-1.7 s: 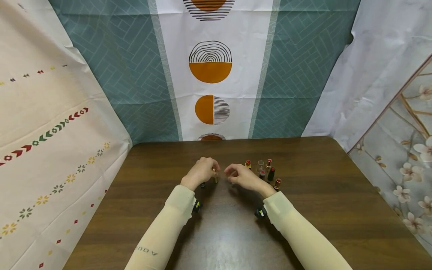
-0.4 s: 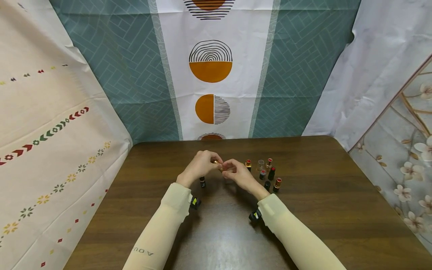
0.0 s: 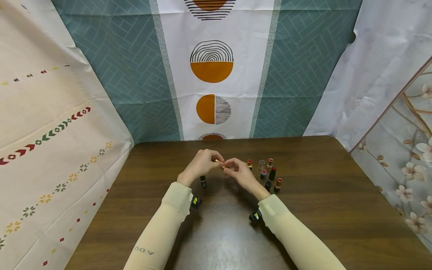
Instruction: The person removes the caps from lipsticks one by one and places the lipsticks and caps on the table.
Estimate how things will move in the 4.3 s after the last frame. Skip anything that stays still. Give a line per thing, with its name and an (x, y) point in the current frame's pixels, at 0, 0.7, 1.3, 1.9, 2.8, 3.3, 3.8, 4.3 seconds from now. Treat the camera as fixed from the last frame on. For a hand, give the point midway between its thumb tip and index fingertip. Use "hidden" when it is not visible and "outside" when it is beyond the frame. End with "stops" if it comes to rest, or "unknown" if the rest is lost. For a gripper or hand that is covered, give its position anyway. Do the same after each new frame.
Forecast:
slim gold lipstick cap: (217, 160) (221, 159) (225, 157) (221, 155) (229, 157) (232, 158) (239, 162) (242, 171)
slim gold lipstick: (224, 166) (229, 163) (236, 160) (243, 155) (248, 151) (250, 153) (254, 157) (252, 166)
left hand: (222, 164) (226, 161) (225, 157) (223, 155) (232, 158) (234, 158) (241, 163) (242, 173)
right hand: (222, 168) (229, 161) (236, 158) (243, 154) (247, 152) (250, 154) (250, 159) (248, 170)

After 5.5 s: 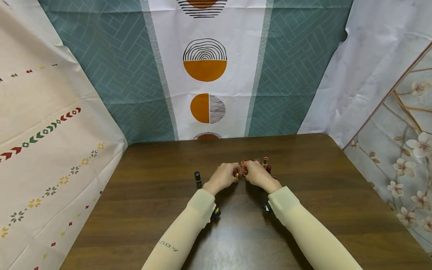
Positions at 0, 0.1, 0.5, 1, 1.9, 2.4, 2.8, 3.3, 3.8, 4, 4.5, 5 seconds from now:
black lipstick cap: (197, 176) (197, 176) (197, 176) (197, 176) (197, 176) (197, 176) (197, 176) (197, 175) (205, 175) (206, 171) (213, 168) (221, 167)
black lipstick with rose-gold inner tube: (199, 184) (199, 184) (199, 184) (199, 184) (199, 184) (199, 184) (199, 184) (199, 184) (210, 182) (212, 177) (223, 168) (230, 168)
left hand: (238, 178) (238, 178) (237, 171) (225, 164) (205, 169) (202, 175) (199, 176) (200, 178) (204, 172) (205, 171) (215, 170) (223, 169)
right hand: (244, 176) (244, 176) (244, 166) (238, 161) (218, 169) (214, 171) (213, 171) (210, 177) (212, 175) (210, 176) (221, 169) (228, 168)

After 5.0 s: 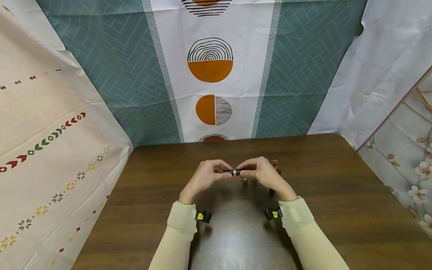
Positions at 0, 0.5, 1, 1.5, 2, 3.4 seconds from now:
black lipstick cap: (228, 173) (230, 167) (219, 160) (221, 161) (226, 166) (219, 181)
black lipstick with rose-gold inner tube: (238, 173) (241, 167) (245, 161) (248, 157) (249, 157) (229, 180)
left hand: (230, 174) (233, 168) (220, 161) (223, 162) (226, 166) (221, 181)
right hand: (236, 172) (239, 167) (246, 159) (247, 157) (248, 159) (226, 181)

